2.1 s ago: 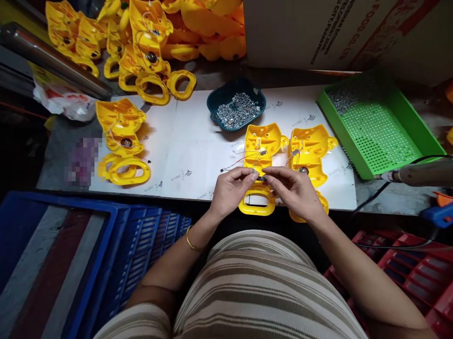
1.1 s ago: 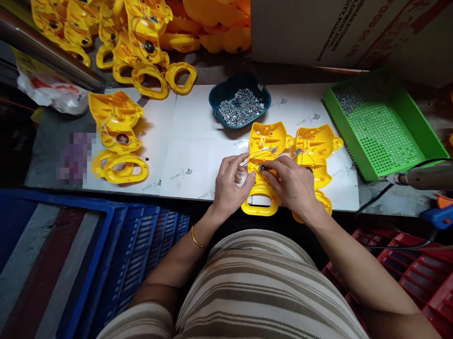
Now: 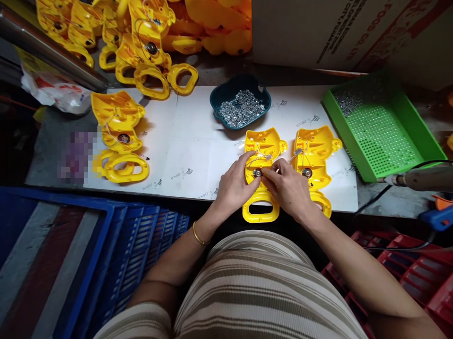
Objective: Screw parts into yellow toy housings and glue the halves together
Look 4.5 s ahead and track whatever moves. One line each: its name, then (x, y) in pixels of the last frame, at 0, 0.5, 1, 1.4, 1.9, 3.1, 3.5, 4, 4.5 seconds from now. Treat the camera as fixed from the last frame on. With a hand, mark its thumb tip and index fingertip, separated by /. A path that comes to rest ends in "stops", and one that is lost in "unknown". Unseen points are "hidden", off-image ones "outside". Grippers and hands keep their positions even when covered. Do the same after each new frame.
left hand: (255, 179)/(255, 154) (255, 177)/(255, 149) (228, 174)/(231, 171) (237, 170)/(237, 171) (251, 175)/(251, 174) (259, 199)/(252, 192) (257, 197)/(252, 193) (257, 202)/(251, 198) (250, 185)/(244, 186)
right hand: (264, 177)/(262, 173) (265, 177)/(261, 172) (279, 174)/(271, 166) (264, 181)/(256, 177) (256, 181)/(251, 176) (264, 183)/(261, 182) (263, 191)/(259, 184) (268, 182)/(261, 174) (272, 161)/(268, 163)

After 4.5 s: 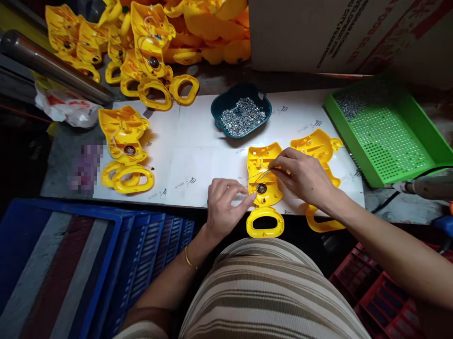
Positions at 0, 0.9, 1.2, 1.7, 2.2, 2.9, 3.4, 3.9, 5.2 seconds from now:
grey electric screwdriver: (429, 186) (429, 186) (429, 186) (429, 186) (429, 186) (429, 186) (429, 186) (429, 186) outside
left hand: (254, 193)/(247, 194) (263, 171)/(264, 170) (267, 173)/(267, 167) (265, 170)/(267, 165) (264, 170)/(265, 167) (265, 169)/(266, 164) stops

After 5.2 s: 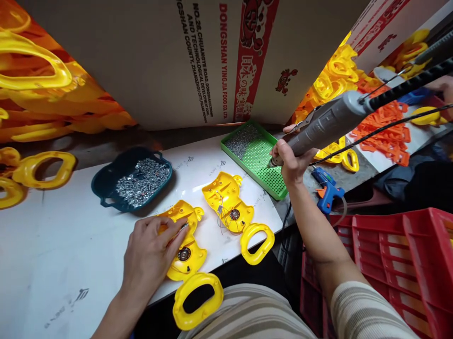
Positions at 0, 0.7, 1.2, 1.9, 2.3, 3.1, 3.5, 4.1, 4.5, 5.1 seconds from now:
yellow toy housing half with handle: (186, 254) (186, 255) (192, 251) (192, 253) (191, 254) (191, 255) (190, 255) (178, 258) (160, 266) (163, 253)
grey electric screwdriver: (322, 128) (316, 130) (305, 159) (222, 206) (219, 206) (227, 189) (231, 181) (261, 183) (293, 169) (306, 177)
left hand: (183, 229)/(186, 221) (183, 229)/(185, 220) (187, 228)/(188, 222) (190, 228)/(190, 224) (190, 228)/(188, 226) (190, 228)/(188, 228) (189, 226)/(187, 228) (182, 229)/(184, 230) (169, 231)/(177, 227) (209, 207)/(212, 217)
right hand: (279, 139)/(285, 132) (276, 138)/(281, 136) (284, 159)/(274, 168) (162, 245)/(159, 224) (161, 246)/(157, 226) unknown

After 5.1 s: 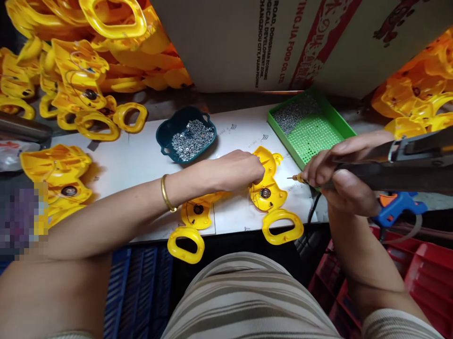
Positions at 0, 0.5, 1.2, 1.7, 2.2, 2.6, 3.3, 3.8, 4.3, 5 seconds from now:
yellow toy housing half with handle: (268, 193) (272, 189) (267, 194) (271, 195) (276, 195) (282, 190) (279, 194) stops
grey electric screwdriver: (393, 169) (406, 168) (398, 200) (415, 191) (433, 183) (448, 177) (418, 196) (433, 194) outside outside
left hand: (243, 176)/(244, 186) (261, 177)/(260, 176) (263, 170)/(260, 172) (273, 174)/(272, 173) (274, 173)/(275, 173) (272, 172)/(273, 170) (274, 173)/(276, 172) (274, 173)/(275, 174) (270, 174)/(273, 174) (270, 175)/(274, 175)
right hand: (332, 176)/(340, 152) (348, 173)/(360, 150) (329, 209)/(337, 184) (354, 199)/(364, 173) unknown

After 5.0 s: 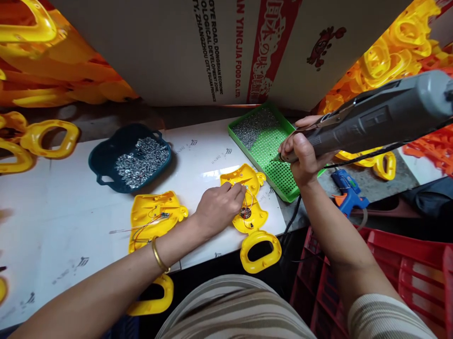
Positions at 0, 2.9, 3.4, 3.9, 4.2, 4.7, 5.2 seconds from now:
yellow toy housing half with handle: (153, 237) (166, 239) (187, 224) (179, 234) stops
yellow toy housing half with handle: (248, 213) (230, 229) stops
grey electric screwdriver: (368, 121) (318, 180) (315, 182) (377, 240) (355, 241) (364, 264) (366, 267)
left hand: (236, 193)/(241, 191) (210, 240)/(213, 204) (225, 221)/(222, 200) (146, 161)/(146, 150) (152, 163)/(152, 158) (157, 164)/(157, 158) (137, 155)/(142, 148)
right hand: (298, 136)/(299, 127) (252, 191)/(257, 175) (252, 188)/(258, 173) (324, 218)/(323, 207) (278, 224)/(284, 207) (309, 240)/(317, 221) (310, 244)/(315, 226)

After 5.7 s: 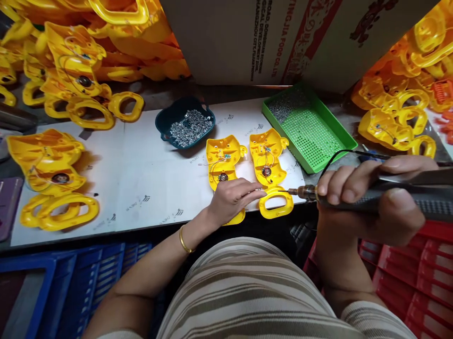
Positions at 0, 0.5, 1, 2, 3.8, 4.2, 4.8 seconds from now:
grey electric screwdriver: (393, 195) (379, 201) (371, 202) (378, 165) (325, 176) (327, 182) (355, 177)
left hand: (266, 196)/(264, 192) (272, 203)/(270, 197) (270, 202)/(269, 204) (281, 222)/(284, 194) (203, 132)/(206, 123) (201, 127)/(201, 125) (262, 190)/(268, 177)
right hand: (390, 190)/(393, 173) (347, 202)/(350, 185) (340, 203)/(346, 187) (324, 167)/(320, 155) (330, 185)/(326, 167) (331, 193)/(336, 172) (351, 184)/(348, 162)

